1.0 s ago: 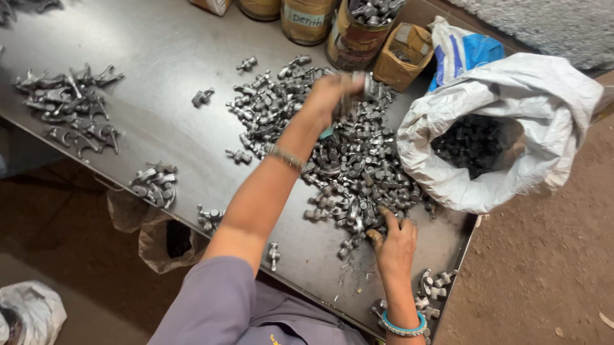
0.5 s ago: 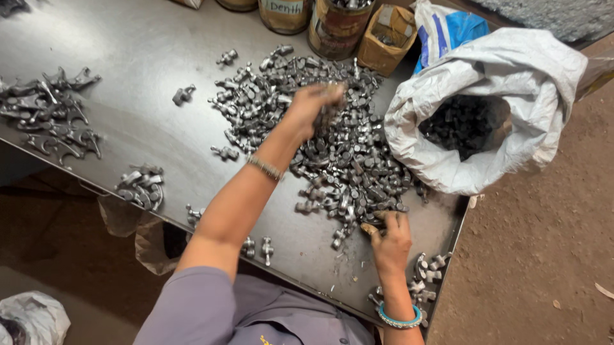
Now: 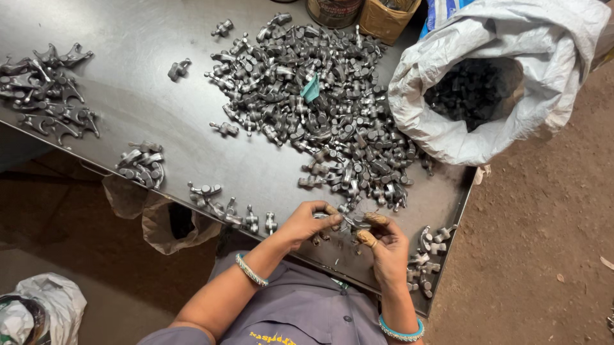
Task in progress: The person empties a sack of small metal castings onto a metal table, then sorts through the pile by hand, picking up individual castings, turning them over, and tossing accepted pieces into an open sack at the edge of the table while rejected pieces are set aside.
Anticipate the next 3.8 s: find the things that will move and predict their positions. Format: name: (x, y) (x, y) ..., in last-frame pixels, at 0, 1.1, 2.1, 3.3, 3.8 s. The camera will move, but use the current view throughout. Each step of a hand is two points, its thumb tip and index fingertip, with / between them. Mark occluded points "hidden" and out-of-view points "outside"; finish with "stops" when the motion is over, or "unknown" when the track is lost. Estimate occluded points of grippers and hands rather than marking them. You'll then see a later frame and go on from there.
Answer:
handful of small metal castings: (338, 223) (296, 187) (320, 217) (469, 98) hidden
small metal casting: hidden (353, 209) (374, 238) hidden hidden
left hand: (340, 218)/(339, 218) (308, 191)/(303, 177) (327, 223)/(333, 211) (461, 70)/(470, 87) (355, 209)/(361, 190)
right hand: (362, 232)/(368, 217) (338, 219)/(362, 207) (382, 244)/(379, 228) (337, 228)/(331, 219) (375, 230)/(383, 216)

